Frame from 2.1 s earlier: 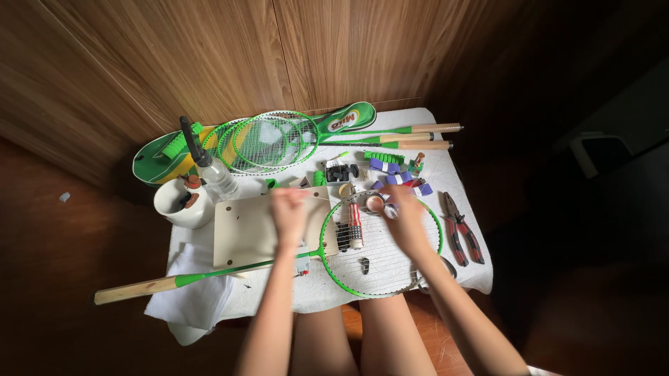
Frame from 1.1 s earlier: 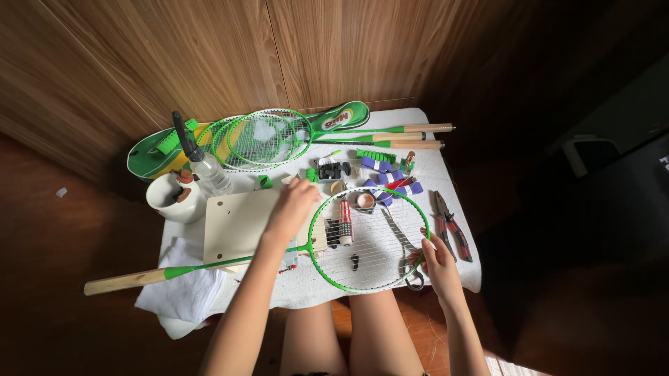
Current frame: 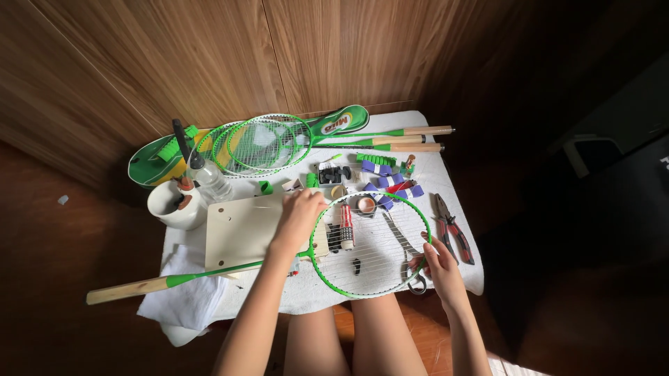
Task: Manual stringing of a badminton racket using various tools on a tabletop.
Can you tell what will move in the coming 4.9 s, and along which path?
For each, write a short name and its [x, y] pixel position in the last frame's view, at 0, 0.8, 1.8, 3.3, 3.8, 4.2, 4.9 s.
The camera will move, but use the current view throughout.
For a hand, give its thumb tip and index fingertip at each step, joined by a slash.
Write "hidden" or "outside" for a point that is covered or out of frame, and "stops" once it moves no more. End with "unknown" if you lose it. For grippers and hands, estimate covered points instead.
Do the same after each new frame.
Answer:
thin white racket string: [322, 203] [243, 220] hidden [286, 210] [294, 204] [179, 266] [316, 201]
left hand: [327, 207]/[322, 204] [199, 256]/[190, 213] unknown

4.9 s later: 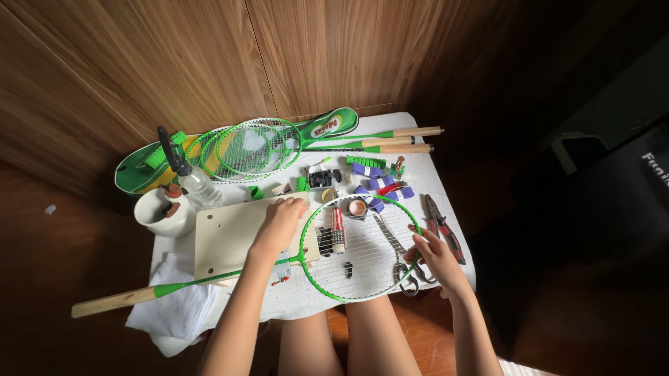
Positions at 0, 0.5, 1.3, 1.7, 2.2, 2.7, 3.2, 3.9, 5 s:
thin white racket string: [305, 207] [169, 259] [304, 210] [230, 224] [140, 272] [304, 216] [154, 270] [301, 209] [367, 193]
left hand: [299, 212]/[301, 210] [57, 293]/[60, 289] [294, 213]/[298, 209] [162, 238]/[166, 232] [116, 297]/[120, 280] [295, 220]/[299, 219] [58, 322]/[60, 315] [289, 218]/[296, 203] [284, 219]/[283, 222]
right hand: [414, 238]/[409, 233] [414, 238]/[407, 233] [417, 237]/[410, 234] [415, 238]/[408, 233] [414, 238]/[408, 232] [416, 239]/[410, 234] [414, 238]/[407, 232] [431, 222]/[426, 215] [458, 163]/[460, 162]

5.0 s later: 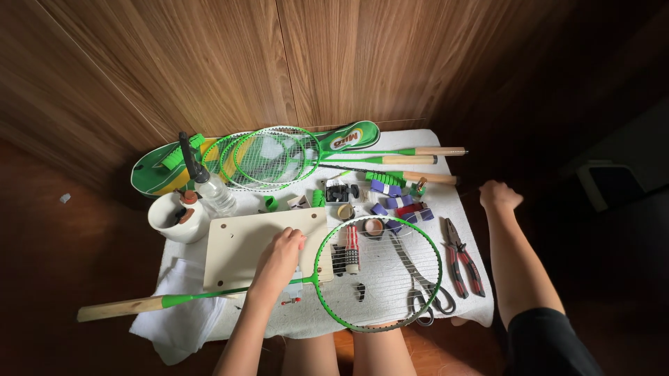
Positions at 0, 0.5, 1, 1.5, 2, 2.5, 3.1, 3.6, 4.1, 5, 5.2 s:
thin white racket string: [387, 217] [321, 231] [241, 243] [201, 285] [342, 233] [310, 234] [125, 270] [118, 351] [348, 277] [368, 228] [367, 228]
left hand: [299, 244]/[298, 247] [291, 243]/[293, 242] [185, 261]/[189, 255] [56, 364]/[58, 354] [337, 243]/[339, 221] [299, 240]/[297, 235] [198, 266]/[200, 261] [218, 286]/[235, 257] [338, 287]/[342, 277] [338, 217]/[342, 217] [335, 216]/[342, 217]
right hand: [484, 188]/[486, 188] [484, 215]/[497, 192] [439, 255]/[437, 238] [439, 255]/[437, 238] [441, 255]/[439, 237] [439, 255]/[437, 238] [439, 255]/[438, 241] [437, 251]/[447, 229] [349, 287]/[351, 278] [390, 240]/[387, 232] [389, 240]/[386, 232]

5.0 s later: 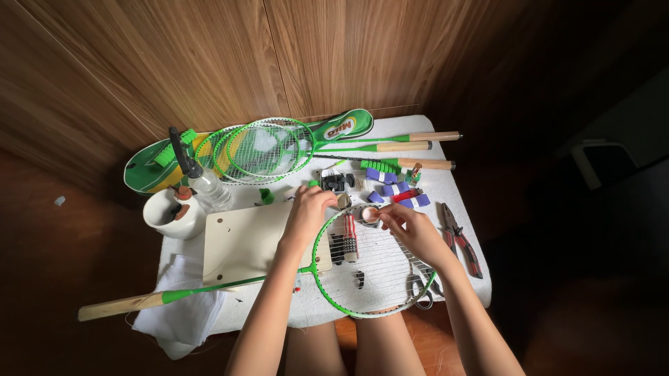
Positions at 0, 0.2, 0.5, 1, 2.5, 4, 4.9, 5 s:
thin white racket string: [361, 212] [360, 212] [359, 210] [357, 209] [379, 207] [394, 202] [384, 204] [388, 201]
left hand: [330, 202]/[335, 202] [328, 202]/[334, 202] [328, 202]/[334, 202] [330, 199]/[334, 201] [369, 217]/[366, 210] [386, 209]/[382, 214] [358, 218]/[347, 214] [337, 231]/[327, 226]
right hand: [382, 222]/[380, 215] [381, 222]/[379, 215] [380, 222]/[378, 217] [375, 220]/[373, 214] [391, 209]/[392, 205] [407, 201]/[405, 195] [417, 183]/[413, 184] [447, 178]/[443, 179]

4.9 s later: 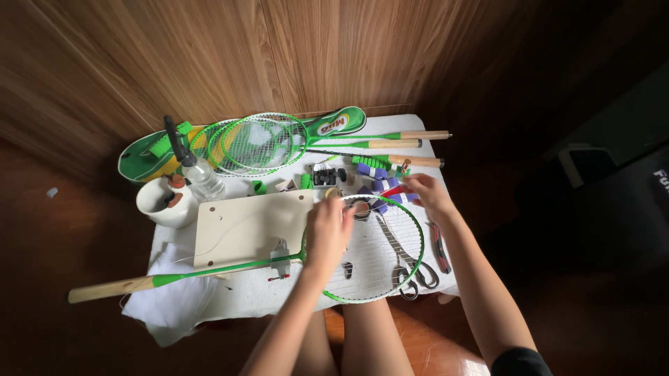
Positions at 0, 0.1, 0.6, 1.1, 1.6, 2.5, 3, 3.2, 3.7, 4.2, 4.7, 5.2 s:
thin white racket string: [376, 198] [381, 197] [387, 201] [384, 196] [399, 192] [402, 190] [425, 184] [444, 184] [388, 199] [401, 191] [387, 196] [424, 190]
left hand: [352, 211]/[341, 207] [332, 223]/[322, 219] [315, 231]/[310, 227] [311, 234]/[309, 229] stops
right hand: [408, 180]/[405, 181] [437, 174]/[433, 175] [435, 179]/[426, 195] [431, 155]/[418, 162] [464, 146]/[453, 149] [469, 174]/[452, 160] [493, 180]/[484, 174] [532, 188]/[523, 180] [418, 187]/[412, 185] [468, 174]/[459, 166] [411, 185]/[405, 178] [495, 179]/[492, 180]

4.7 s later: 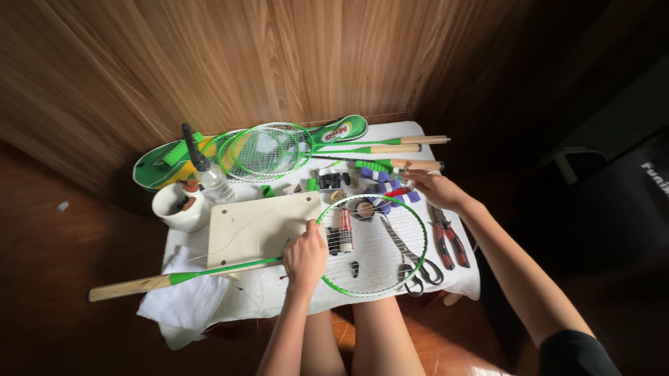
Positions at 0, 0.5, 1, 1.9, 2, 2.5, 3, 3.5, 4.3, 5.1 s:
thin white racket string: [387, 194] [422, 191] [364, 197] [359, 197] [370, 194] [403, 184] [401, 186] [371, 193] [395, 193] [433, 200]
right hand: [410, 184]/[404, 177] [489, 180]/[486, 181] [388, 191]/[380, 187] [381, 194]/[373, 188] [396, 187]/[390, 186] [460, 176]/[455, 171] [462, 181]/[453, 178] [399, 188]/[392, 181] [434, 183]/[420, 177] [499, 199]/[499, 204]

